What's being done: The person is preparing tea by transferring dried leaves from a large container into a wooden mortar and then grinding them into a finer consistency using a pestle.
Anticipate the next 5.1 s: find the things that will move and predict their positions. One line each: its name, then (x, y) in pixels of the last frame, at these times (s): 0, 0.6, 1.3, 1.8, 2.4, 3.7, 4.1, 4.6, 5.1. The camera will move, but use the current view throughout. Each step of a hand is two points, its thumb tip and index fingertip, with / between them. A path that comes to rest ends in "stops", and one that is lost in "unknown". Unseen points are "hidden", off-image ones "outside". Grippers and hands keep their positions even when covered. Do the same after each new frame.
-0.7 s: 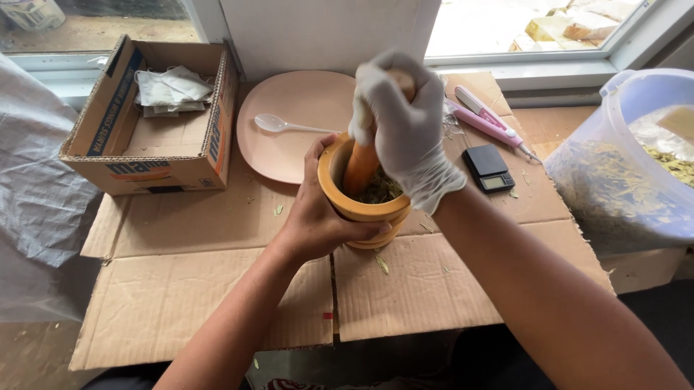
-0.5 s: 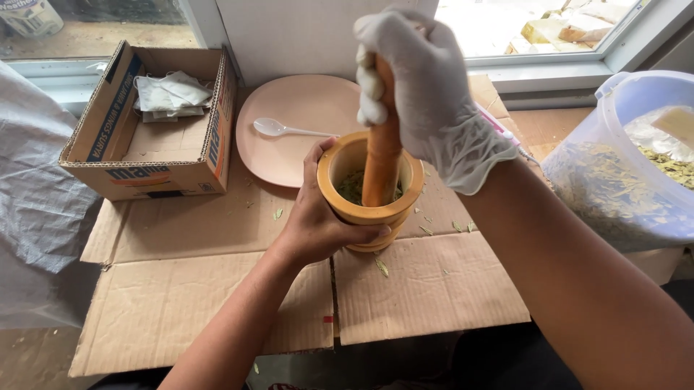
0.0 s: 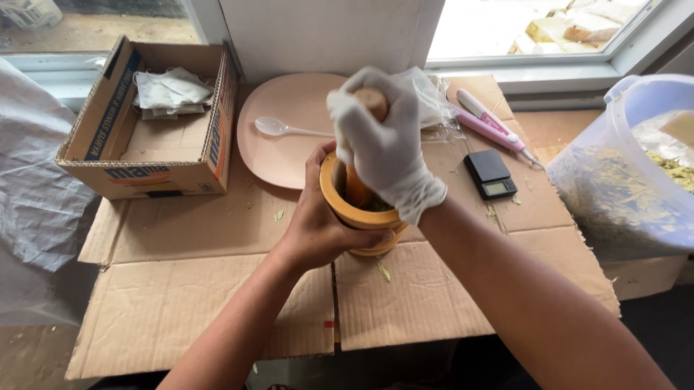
wooden pestle: (363, 152) (375, 165) (345, 159) (366, 165) (353, 151) (378, 136) (362, 145) (403, 131) (368, 148)
right hand: (336, 98)/(346, 126) (341, 140)/(348, 153) (301, 98)/(302, 112) (330, 140)/(343, 160) (309, 85)/(326, 111) (348, 35)/(351, 68) (342, 76)/(344, 94) (382, 71)/(375, 93) (337, 95)/(337, 114)

